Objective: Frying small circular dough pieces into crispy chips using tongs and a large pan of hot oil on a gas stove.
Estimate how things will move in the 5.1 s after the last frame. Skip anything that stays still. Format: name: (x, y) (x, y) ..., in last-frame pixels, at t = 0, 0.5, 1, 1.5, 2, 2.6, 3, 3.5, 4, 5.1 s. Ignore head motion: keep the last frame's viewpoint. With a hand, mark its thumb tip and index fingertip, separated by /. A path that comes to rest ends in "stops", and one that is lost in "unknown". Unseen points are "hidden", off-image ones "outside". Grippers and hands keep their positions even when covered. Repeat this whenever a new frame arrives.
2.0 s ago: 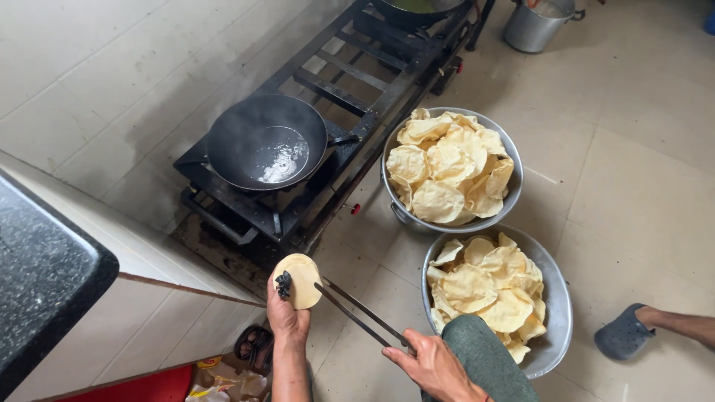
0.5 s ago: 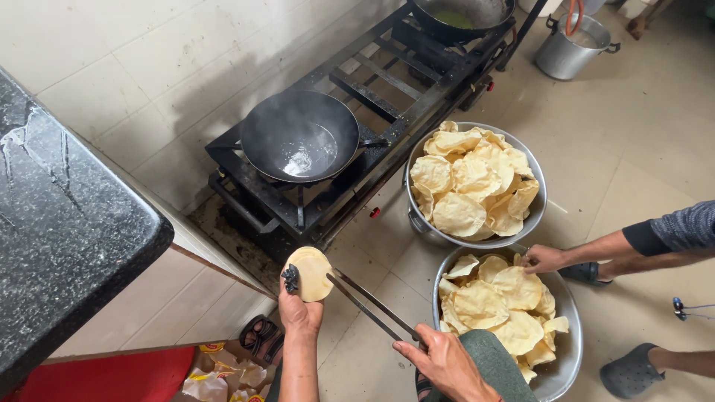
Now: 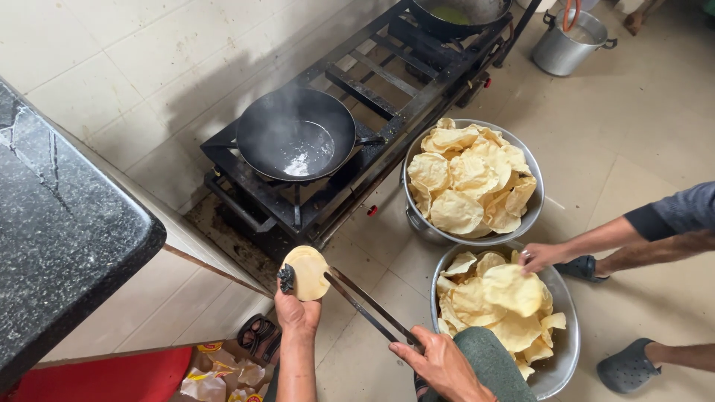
metal tongs: (374, 310) (368, 323) (378, 315) (378, 315) (378, 314) (379, 312) (379, 313) (377, 313) (373, 322) (343, 151)
round dough chip: hidden hidden hidden hidden hidden hidden hidden hidden (310, 279) (291, 140)
right hand: (395, 347)/(415, 348) (391, 353)/(407, 364) (397, 349)/(413, 356) (399, 350)/(421, 361) (399, 350)/(414, 358) (399, 348)/(416, 358) (400, 349)/(420, 361) (398, 351)/(417, 359) (395, 352)/(408, 364) (339, 148)/(357, 166)

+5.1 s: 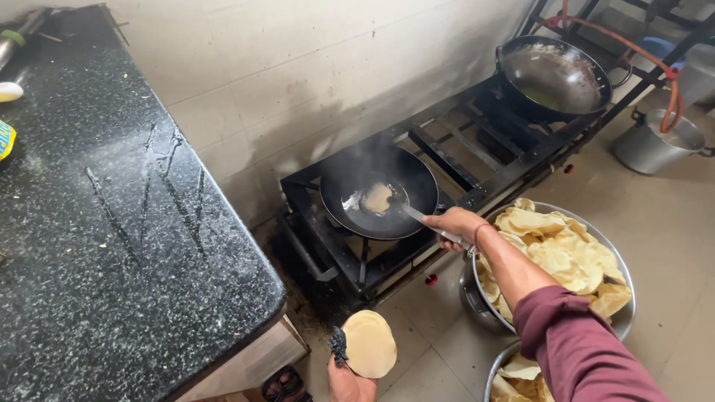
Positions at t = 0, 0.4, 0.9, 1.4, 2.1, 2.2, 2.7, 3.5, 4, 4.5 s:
metal tongs: (427, 221) (417, 219) (420, 216) (437, 179) (429, 223) (422, 224) (417, 236) (416, 241) (419, 251) (538, 317)
round dough chip: (377, 199) (370, 196) (368, 196) (379, 164) (377, 190) (373, 195) (374, 205) (375, 204) (380, 212) (482, 259)
right hand: (424, 217)/(438, 239) (416, 218)/(434, 239) (416, 218)/(438, 240) (447, 202)/(473, 204) (435, 243)/(453, 256) (429, 251)/(448, 265) (425, 263)/(439, 277) (421, 268)/(438, 283) (424, 277)/(437, 288) (552, 363)/(548, 374)

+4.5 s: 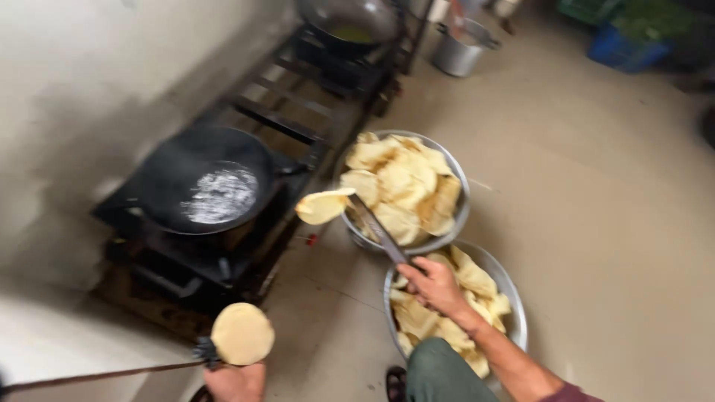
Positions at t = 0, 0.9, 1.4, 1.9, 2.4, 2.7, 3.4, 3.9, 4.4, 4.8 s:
metal tongs: (383, 236) (441, 300) (339, 349) (329, 357) (284, 191) (265, 201) (263, 196) (245, 170) (248, 143) (245, 176)
stack of raw dough discs: (242, 334) (259, 330) stops
round dough chip: hidden hidden hidden (252, 331) (227, 163) (201, 195) (200, 189) (194, 172) (179, 140) (181, 171)
left hand: (205, 340)/(229, 314) (221, 336)/(242, 315) (222, 337)/(239, 317) (218, 339)/(233, 321) (220, 346)/(233, 325) (225, 343)/(238, 325) (229, 337)/(250, 319) (225, 340)/(238, 321) (228, 338)/(243, 319) (223, 344)/(238, 326)
right hand: (402, 268)/(404, 277) (457, 336)/(469, 340) (372, 375)/(383, 361) (363, 378)/(374, 377) (281, 190)/(297, 211) (253, 195)/(277, 211) (252, 195)/(277, 207) (259, 186)/(284, 181) (267, 170)/(299, 170) (267, 198)/(298, 203)

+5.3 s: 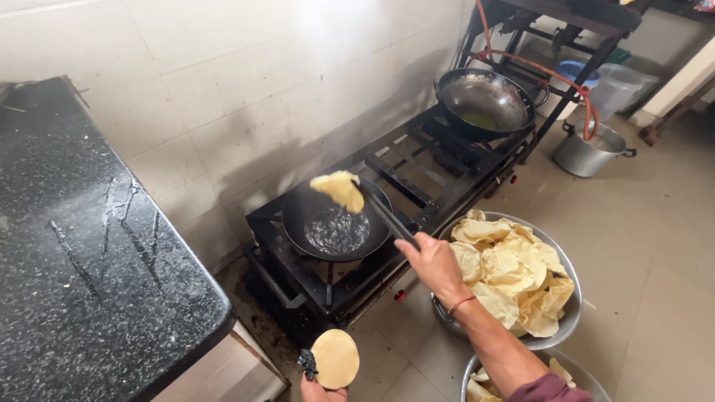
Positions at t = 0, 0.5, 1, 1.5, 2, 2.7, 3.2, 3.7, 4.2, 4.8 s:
metal tongs: (389, 219) (376, 237) (492, 298) outside (443, 393) outside (398, 235) (377, 235) (382, 236) (379, 204)
stack of raw dough discs: (333, 360) (334, 355) (336, 356) (355, 354) (347, 353) (334, 355) stops
round dough chip: (338, 190) (337, 216) (444, 254) outside hidden hidden hidden hidden hidden hidden
round dough chip: hidden hidden hidden hidden hidden (340, 359) (359, 206) (332, 223) (329, 221) (333, 193)
left hand: (308, 358)/(321, 346) (305, 356)/(321, 343) (308, 348)/(331, 336) (333, 343)/(349, 333) (321, 345)/(332, 336) (317, 347)/(313, 336) (314, 359)/(313, 342) (320, 358)/(318, 337) (321, 358)/(319, 336) (316, 352)/(318, 335)
right hand: (397, 242)/(417, 255) (384, 262)/(403, 274) (509, 337)/(509, 354) outside outside outside (401, 237)/(413, 258) (373, 231)/(393, 249) (372, 232)/(392, 251) (389, 220)/(411, 221)

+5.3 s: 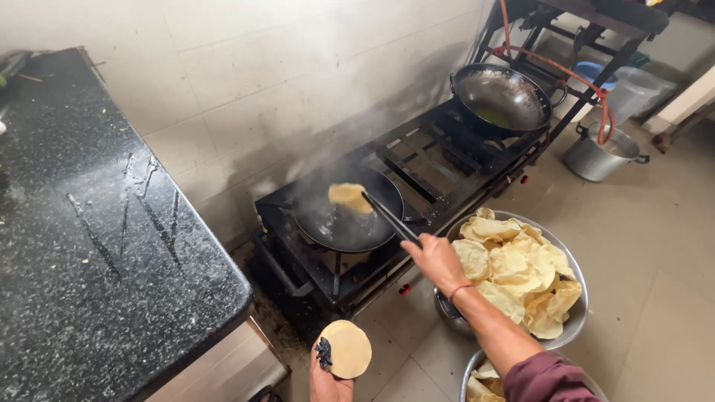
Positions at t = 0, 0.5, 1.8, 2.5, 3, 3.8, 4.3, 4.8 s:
metal tongs: (393, 221) (397, 239) outside (478, 401) outside outside (446, 278) (386, 239)
stack of raw dough discs: (344, 349) (343, 354) (346, 348) (353, 351) (349, 354) (349, 357) (335, 349) (329, 352)
round dough chip: (350, 198) (357, 211) (546, 346) outside outside outside hidden hidden
round dough chip: hidden hidden hidden hidden hidden (356, 364) (403, 224) (339, 220)
left hand: (319, 345)/(327, 330) (317, 346)/(327, 334) (326, 338)/(340, 328) (326, 342)/(340, 332) (324, 346)/(333, 335) (327, 345)/(334, 332) (307, 349)/(316, 336) (309, 348)/(311, 331)
right hand: (406, 239)/(426, 250) (407, 261)/(426, 274) outside outside outside outside (457, 300)/(463, 324) (382, 233)/(398, 254)

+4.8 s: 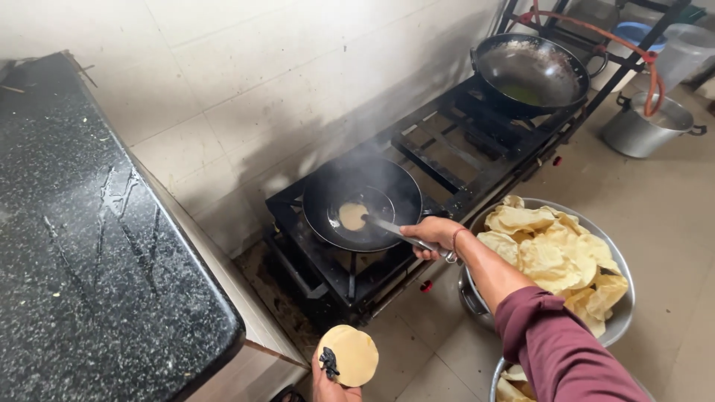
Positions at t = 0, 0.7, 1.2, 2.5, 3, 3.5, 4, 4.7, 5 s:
metal tongs: (404, 234) (413, 229) (398, 202) (420, 198) (420, 219) (422, 226) (560, 324) outside (483, 398)
stack of raw dough discs: (347, 356) (350, 355) (350, 352) (366, 344) (371, 347) stops
round dough chip: (353, 216) (357, 211) (361, 204) (376, 183) (385, 208) (382, 205) (498, 277) (578, 350) (622, 390)
left hand: (326, 353)/(328, 334) (327, 353)/(332, 334) (325, 349)/(333, 331) (340, 339)/(348, 325) (345, 342)/(355, 327) (346, 342)/(356, 328) (345, 340)/(362, 328) (345, 341)/(361, 329) (349, 341)/(353, 329)
right hand: (400, 228)/(419, 251) (401, 224)/(421, 245) (408, 219)/(434, 229) (436, 226)/(462, 231) (437, 246)/(461, 252) (438, 255)/(460, 266) (583, 369)/(587, 391) outside outside

